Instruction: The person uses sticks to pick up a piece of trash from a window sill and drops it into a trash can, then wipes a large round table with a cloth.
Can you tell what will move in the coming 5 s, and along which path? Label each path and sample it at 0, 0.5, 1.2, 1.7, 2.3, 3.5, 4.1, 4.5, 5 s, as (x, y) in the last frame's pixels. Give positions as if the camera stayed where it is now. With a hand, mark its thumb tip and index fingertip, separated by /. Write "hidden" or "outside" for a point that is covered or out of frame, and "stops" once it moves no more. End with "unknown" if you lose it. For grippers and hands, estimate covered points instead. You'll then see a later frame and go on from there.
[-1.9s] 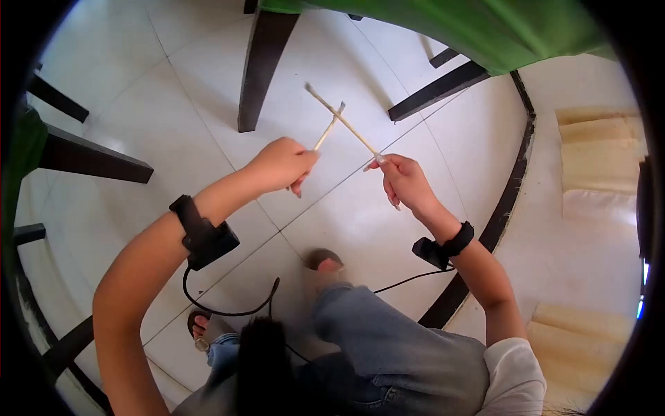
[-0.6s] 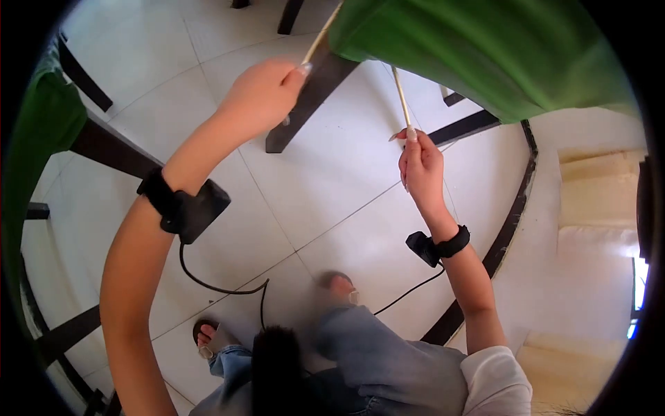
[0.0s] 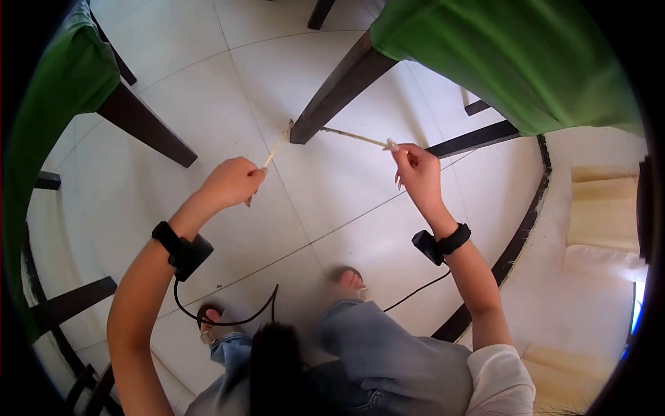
wooden chopstick with bluish end: (276, 147) (295, 220) (277, 166) (280, 161) (275, 168) (414, 190) (455, 166) (538, 146) (636, 249)
plain wooden chopstick: (353, 136) (354, 178) (368, 150) (362, 155) (362, 157) (521, 229) (526, 196) (597, 218) hidden
left hand: (264, 170)/(247, 190) (254, 222)/(243, 230) (226, 173)/(226, 181) (222, 175)/(219, 188) (219, 179)/(215, 193) (356, 187)/(347, 201) (406, 189)/(386, 195) (557, 144)/(501, 111) unknown
right hand: (392, 146)/(392, 153) (404, 144)/(392, 155) (435, 130)/(417, 143) (430, 140)/(419, 149) (429, 144)/(418, 153) (550, 258)/(538, 256) (537, 228)/(525, 228) (595, 274)/(585, 270) unknown

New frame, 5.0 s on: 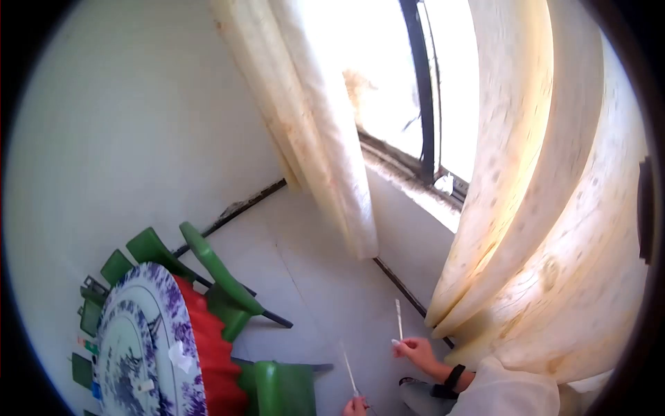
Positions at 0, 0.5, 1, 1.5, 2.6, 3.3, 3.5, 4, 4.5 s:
wooden chopstick with bluish end: (349, 370) (388, 268) (369, 193) (367, 161) (290, 134) (328, 149) (339, 153) (379, 175) (415, 202)
plain wooden chopstick: (399, 319) (437, 196) (419, 191) (420, 200) (342, 134) (375, 161) (383, 171) (418, 209) (430, 223)
cream curtain: (306, 120) (306, 120) (306, 120) (306, 120) (257, 111) (276, 117) (275, 114) (307, 100) (374, 164)
left hand: (353, 396)/(358, 397) (380, 311)/(387, 316) (354, 222)/(360, 230) (344, 175)/(350, 182) (278, 140)/(280, 143) (306, 147)/(304, 150) (316, 150)/(314, 153) (357, 171)/(352, 174) (391, 195)/(385, 199)
right hand: (396, 342)/(393, 349) (437, 242)/(436, 239) (428, 205)/(423, 207) (428, 213)/(427, 215) (343, 140)/(345, 142) (375, 164)/(375, 170) (379, 176)/(380, 182) (402, 233)/(404, 237) (408, 241)/(402, 245)

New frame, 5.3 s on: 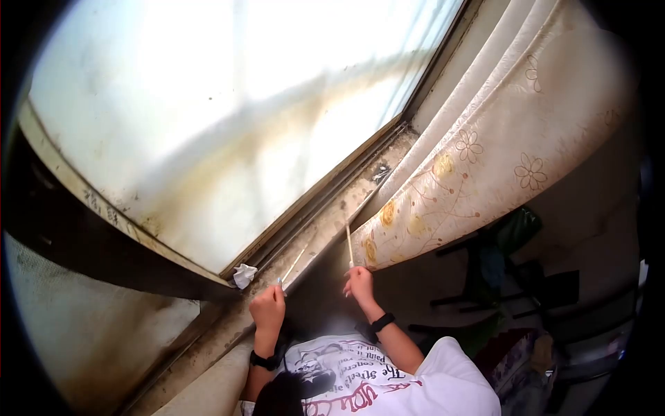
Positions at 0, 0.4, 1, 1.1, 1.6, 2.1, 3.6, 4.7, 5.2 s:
wooden chopstick with bluish end: (297, 260) (327, 236) (330, 212) (322, 215) (244, 298) (210, 359) (231, 340) (263, 320) (271, 332)
plain wooden chopstick: (349, 240) (379, 184) (373, 187) (363, 194) (338, 236) (300, 285) (276, 285) stops
crumpled white tissue: (244, 276) (244, 276) (244, 276) (244, 276) (244, 276) (258, 278) (260, 306) (266, 286) (269, 285)
cream curtain: (203, 390) (203, 390) (203, 390) (203, 390) outside outside outside hidden hidden
cream floral curtain: (494, 151) (504, 165) (476, 159) (472, 155) (484, 172) (467, 172) stops
left hand: (278, 285)/(279, 295) (309, 257)/(309, 267) (320, 229)/(320, 235) (312, 233)/(311, 239) (230, 341)/(234, 341) (210, 398)/(214, 396) (225, 376)/(229, 378) (255, 348)/(260, 354) (257, 364)/(260, 371)
right hand: (352, 268)/(346, 274) (385, 212)/(377, 215) (384, 209)/(381, 213) (378, 215)/(375, 219) (366, 257)/(363, 257) (338, 288)/(336, 283) (314, 272)/(311, 268) (316, 262)/(311, 263) (317, 259)/(308, 259)

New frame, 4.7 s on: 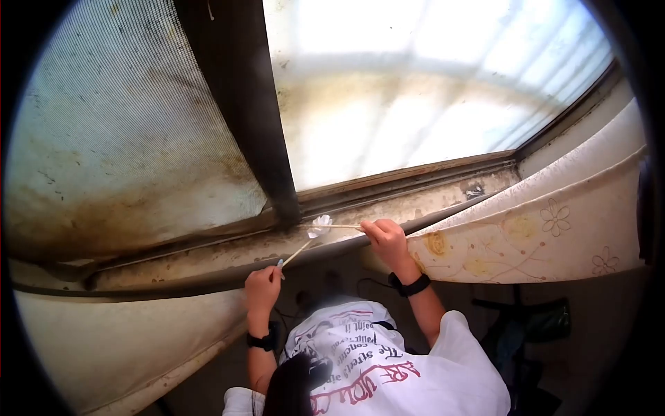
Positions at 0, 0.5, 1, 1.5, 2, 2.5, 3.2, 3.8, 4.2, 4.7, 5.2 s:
wooden chopstick with bluish end: (299, 251) (299, 263) (294, 246) (297, 249) (245, 272) (181, 294) (181, 278) (182, 281) (178, 287) (172, 289) (168, 289)
plain wooden chopstick: (331, 227) (329, 224) (325, 223) (325, 227) (311, 233) (310, 233) (298, 253) (281, 250) (245, 260) (204, 260) (190, 263)
crumpled white tissue: (320, 226) (323, 227) (322, 216) (328, 218) (316, 230) (316, 230) (316, 230) (319, 248) (313, 260) hidden hidden
cream curtain: (125, 343) (128, 346) (128, 342) (126, 332) (119, 342) (97, 344) (90, 326) (94, 339) (97, 351) (96, 355) (92, 355)
left hand: (278, 268)/(278, 275) (269, 281)/(267, 288) (263, 269)/(266, 275) (262, 267)/(266, 274) (224, 293)/(230, 300) (173, 318)/(182, 321) (165, 300)/(172, 305) (167, 308)/(174, 312) (168, 316)/(175, 319) stops
right hand: (372, 230)/(367, 228) (374, 228)/(367, 224) (358, 222)/(358, 215) (360, 228)/(359, 225) (343, 233)/(344, 233) (343, 234)/(342, 232) (322, 266)/(322, 263) (314, 261)/(314, 259) (270, 269)/(272, 266) (232, 270)/(232, 267) (217, 270)/(219, 267)

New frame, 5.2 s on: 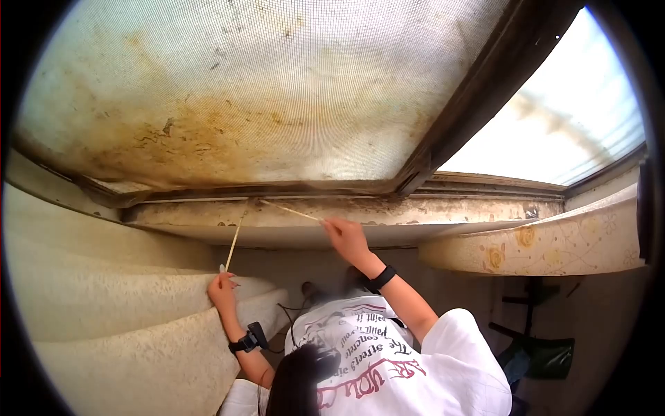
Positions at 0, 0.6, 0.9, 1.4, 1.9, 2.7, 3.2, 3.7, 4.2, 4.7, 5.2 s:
wooden chopstick with bluish end: (235, 238) (239, 242) (241, 238) (260, 240) (309, 236) (364, 280) (343, 274) (343, 262) (344, 265) (353, 273) (391, 292)
plain wooden chopstick: (291, 211) (301, 216) (283, 218) (304, 222) (377, 244) (415, 290) (363, 286) (362, 266) (357, 271) (369, 281) (405, 305)
crumpled white tissue: hidden hidden hidden hidden hidden hidden (354, 256) (354, 256) (353, 259) (366, 265) (409, 285)
cream curtain: (120, 302) (114, 305) (114, 304) (124, 297) (123, 277) (232, 253) stops
left hand: (223, 273)/(231, 276) (227, 275)/(234, 278) (235, 272)/(241, 276) (241, 276)/(248, 281) (281, 266)/(285, 273) (341, 297)/(341, 302) (332, 287)/(334, 289) (338, 272)/(336, 276) (336, 276)/(336, 279) (344, 285)/(343, 288) (373, 300)/(371, 303)
right hand: (325, 224)/(326, 222) (332, 229)/(333, 227) (310, 233)/(311, 232) (337, 242)/(338, 239) (407, 265)/(401, 269) (429, 309)/(422, 313) (369, 304)/(367, 304) (365, 277)/(362, 278) (360, 281)/(358, 282) (370, 291)/(366, 293) (401, 318)/(396, 317)

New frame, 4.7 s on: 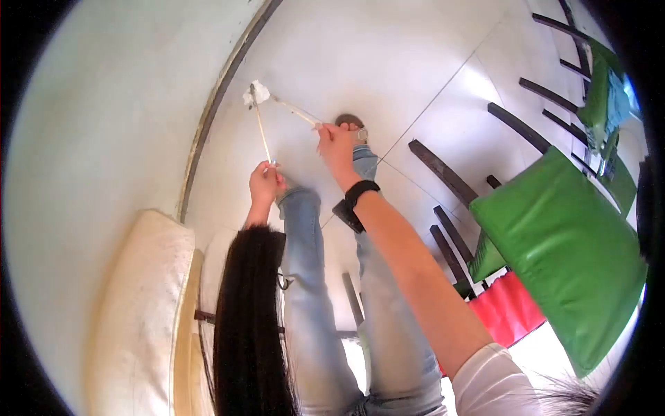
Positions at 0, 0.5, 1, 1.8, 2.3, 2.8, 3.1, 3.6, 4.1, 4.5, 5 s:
wooden chopstick with bluish end: (261, 126) (360, 117) (583, 209) hidden hidden hidden hidden hidden hidden (620, 292) (600, 309)
plain wooden chopstick: (294, 110) (447, 146) (599, 265) hidden hidden hidden hidden hidden hidden (621, 302) (600, 314)
crumpled white tissue: (256, 94) (395, 54) (614, 152) hidden hidden hidden hidden hidden hidden (613, 305) (586, 322)
left hand: (272, 163)/(278, 166) (338, 197)/(340, 201) (525, 311)/(506, 305) unknown
right hand: (319, 126)/(318, 133) (464, 200)/(446, 198) (567, 311)/(558, 305) unknown

